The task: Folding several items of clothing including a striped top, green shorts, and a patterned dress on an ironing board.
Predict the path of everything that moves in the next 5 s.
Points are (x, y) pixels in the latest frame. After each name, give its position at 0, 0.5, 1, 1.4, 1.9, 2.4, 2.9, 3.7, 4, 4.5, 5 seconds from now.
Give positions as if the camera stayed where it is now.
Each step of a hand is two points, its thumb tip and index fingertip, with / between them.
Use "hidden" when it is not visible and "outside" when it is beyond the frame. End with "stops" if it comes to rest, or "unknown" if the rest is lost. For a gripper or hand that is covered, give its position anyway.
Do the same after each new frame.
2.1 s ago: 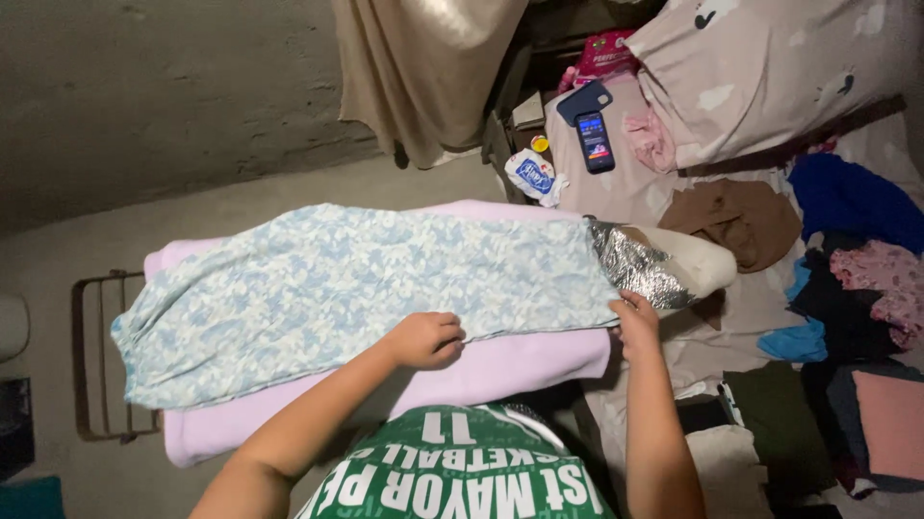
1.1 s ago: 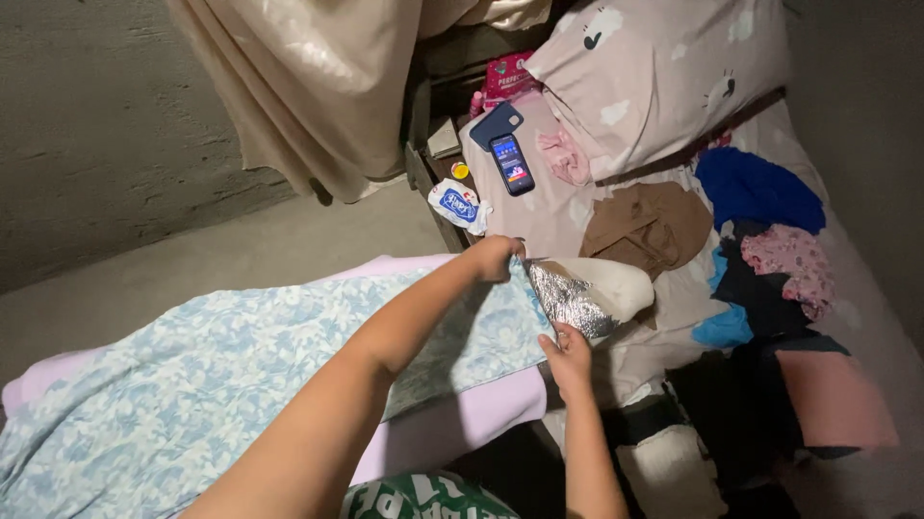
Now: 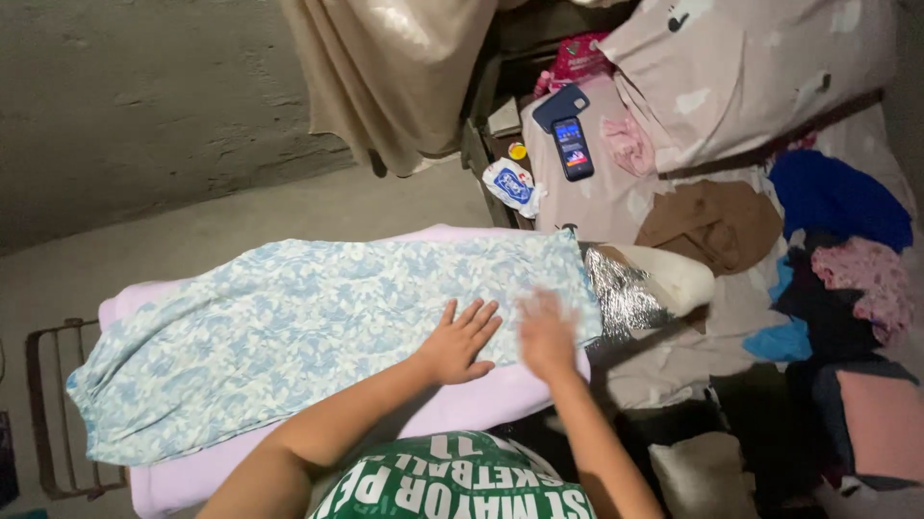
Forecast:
light blue floral patterned garment: (335, 329) (335, 329) (335, 329) (335, 329) (335, 329) (335, 329) (335, 329) (335, 329) (335, 329) (330, 318) (342, 308)
left hand: (489, 367)/(496, 317) (486, 384)/(507, 362) (483, 397)/(503, 367) (470, 329)/(476, 296) (337, 301)/(313, 274) (338, 362)/(319, 329) (363, 358)/(351, 320) (505, 322)/(510, 289) (408, 363)/(413, 329) (134, 405)/(94, 407) (150, 362)/(157, 361)
right hand: (523, 323)/(519, 297) (546, 336)/(548, 308) (485, 280)/(477, 253) (509, 275)/(519, 245) (478, 283)/(490, 252) (500, 338)/(513, 309) (516, 345)/(521, 315) (569, 340)/(584, 323) (503, 324)/(514, 294) (448, 302)/(460, 274) (306, 307)/(300, 278)

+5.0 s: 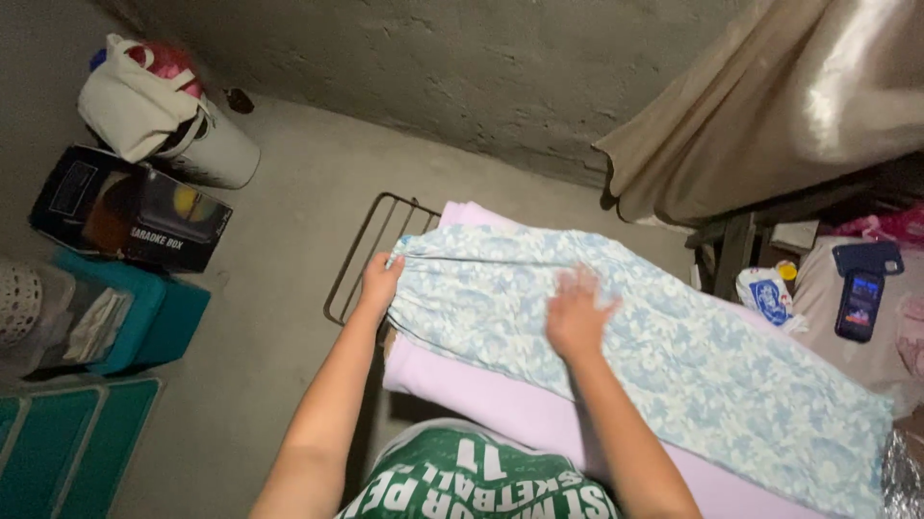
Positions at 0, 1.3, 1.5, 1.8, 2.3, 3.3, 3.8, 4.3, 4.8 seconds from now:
light blue floral patterned garment: (614, 332) (611, 328) (612, 329) (615, 331) (597, 326) (592, 319) (590, 320) (594, 328) (594, 332)
left hand: (403, 255)/(401, 256) (409, 304)/(407, 306) (424, 268)/(426, 279) (427, 231)/(435, 241) (459, 268)/(463, 242) (530, 231)/(530, 218) (546, 238)/(552, 232) (517, 257)/(524, 250) (464, 240)/(474, 233)
right hand: (553, 300)/(562, 272) (511, 370)/(495, 348) (505, 371)/(490, 352) (505, 375)/(491, 355) (566, 295)/(573, 266) (663, 285)/(670, 262) (638, 272)/(636, 263) (697, 312)/(692, 297) (724, 333)/(719, 318)

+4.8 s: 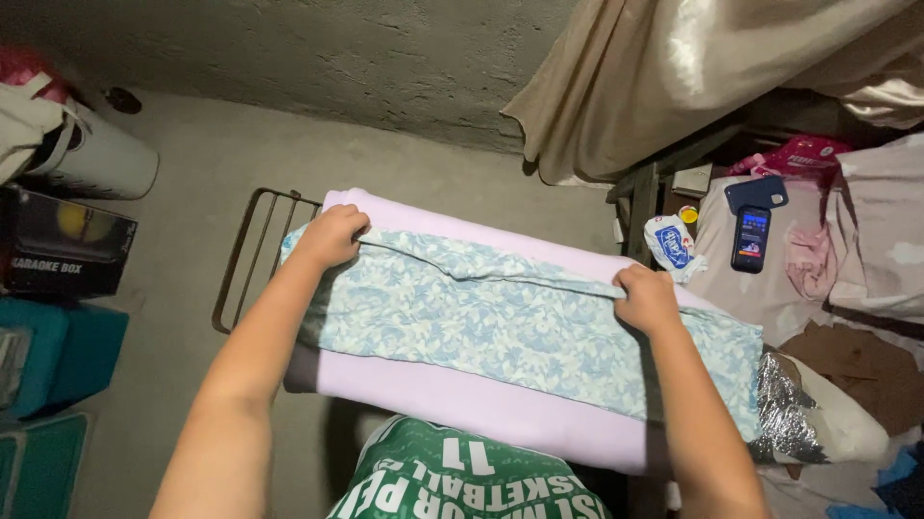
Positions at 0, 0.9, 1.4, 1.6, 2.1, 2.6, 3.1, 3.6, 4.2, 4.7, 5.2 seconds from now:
light blue floral patterned garment: (498, 314) (484, 322) (488, 328) (499, 326) (491, 324) (491, 324) (491, 324) (479, 326) (445, 316) (434, 313) (433, 310)
left hand: (355, 238)/(363, 230) (372, 260)/(383, 228) (462, 309)/(469, 301) (478, 308)/(477, 301) (479, 291)/(468, 226) (373, 219)/(353, 191) (631, 336)/(640, 300) (676, 373)/(695, 343) (524, 262)/(555, 269) (512, 273)/(507, 269) (530, 303)/(536, 274)
right hand: (620, 298)/(615, 283) (702, 356)/(709, 323) (707, 336)/(700, 311) (631, 297)/(632, 279) (556, 262)/(579, 236) (723, 343)/(750, 328) (686, 466)/(685, 461) (723, 401)/(708, 371) (537, 383)/(518, 367) (482, 380)/(469, 348) (552, 302)/(556, 276)

